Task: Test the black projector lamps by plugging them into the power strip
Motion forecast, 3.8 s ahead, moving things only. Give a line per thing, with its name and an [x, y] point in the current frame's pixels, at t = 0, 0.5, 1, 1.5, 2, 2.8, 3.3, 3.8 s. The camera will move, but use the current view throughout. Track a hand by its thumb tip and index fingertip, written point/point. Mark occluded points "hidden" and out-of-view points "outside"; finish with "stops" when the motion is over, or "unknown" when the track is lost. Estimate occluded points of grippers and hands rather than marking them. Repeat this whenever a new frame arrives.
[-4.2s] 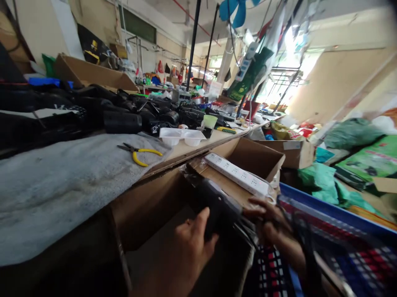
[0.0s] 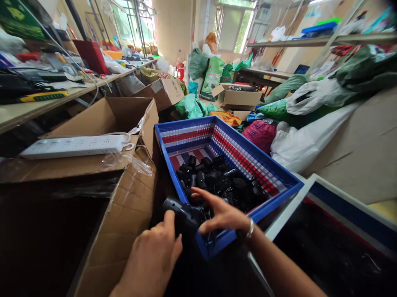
black projector lamp: [181, 216] [169, 214] [177, 212] [173, 223] [167, 224] [190, 245] [178, 229] [205, 241]
left hand: [171, 231]/[174, 222] [167, 219]/[164, 205] [172, 221]/[170, 203] [170, 232]/[172, 214] [156, 227]/[156, 214] [178, 262]/[186, 238] [172, 233]/[168, 220] [204, 273]/[212, 245]
right hand: [201, 227]/[195, 188] [211, 219]/[205, 205] [230, 200]/[223, 194] [219, 230]/[207, 213] [222, 205]/[222, 206] [243, 171]/[243, 180] [231, 182]/[230, 196] [236, 152]/[232, 164]

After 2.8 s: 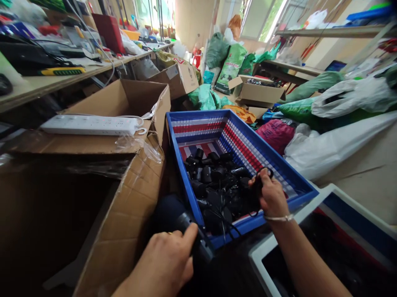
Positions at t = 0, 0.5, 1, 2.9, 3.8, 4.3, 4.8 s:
black projector lamp: [194, 237] [184, 220] [209, 236] [180, 213] [195, 230] [168, 208] [35, 202]
left hand: [182, 252]/[191, 230] [179, 223]/[174, 210] [207, 267]/[217, 241] [173, 220]/[169, 204] [195, 252]/[206, 229] [153, 209]/[148, 193] outside
right hand: [257, 171]/[254, 180] [244, 181]/[240, 195] [252, 150]/[244, 163] [237, 194]/[230, 203] [255, 178]/[251, 188] [225, 222]/[215, 198] unknown

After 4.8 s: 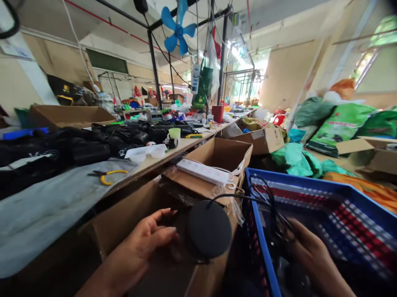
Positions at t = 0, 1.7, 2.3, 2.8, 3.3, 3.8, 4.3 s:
black projector lamp: [200, 231] [187, 194] [187, 191] [188, 190] [169, 194] [189, 191] [192, 191]
left hand: [177, 228]/[179, 216] [155, 206]/[157, 200] [155, 205]/[158, 197] [154, 205]/[159, 197] stops

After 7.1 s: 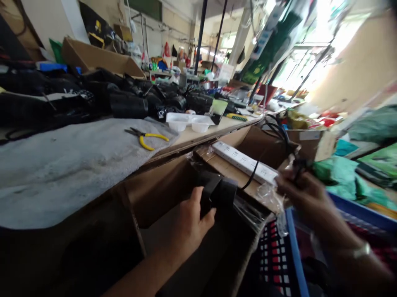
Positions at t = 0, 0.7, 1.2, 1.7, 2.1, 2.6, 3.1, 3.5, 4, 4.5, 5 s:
black projector lamp: [217, 192] outside outside outside hidden hidden hidden hidden hidden hidden hidden

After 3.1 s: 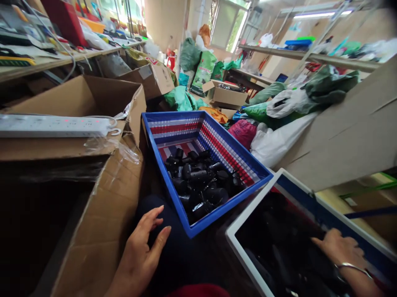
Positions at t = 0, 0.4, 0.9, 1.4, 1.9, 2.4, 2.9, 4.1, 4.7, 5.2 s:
black projector lamp: [205, 206] [200, 197] [189, 173] hidden hidden [92, 201] [41, 214] outside outside outside
left hand: [166, 227]/[163, 208] [171, 225]/[170, 212] [195, 217]/[181, 198] [169, 218]/[173, 192] [154, 209]/[151, 201] [140, 206]/[140, 200] [74, 218]/[92, 207] outside outside outside
right hand: [308, 225]/[319, 228] [199, 194]/[204, 196] [244, 152]/[245, 164] [188, 212]/[182, 167] [170, 204]/[173, 166] [162, 204]/[167, 170] [135, 172]/[135, 170] [65, 118]/[71, 120] [67, 119]/[71, 117] [68, 119]/[73, 117]

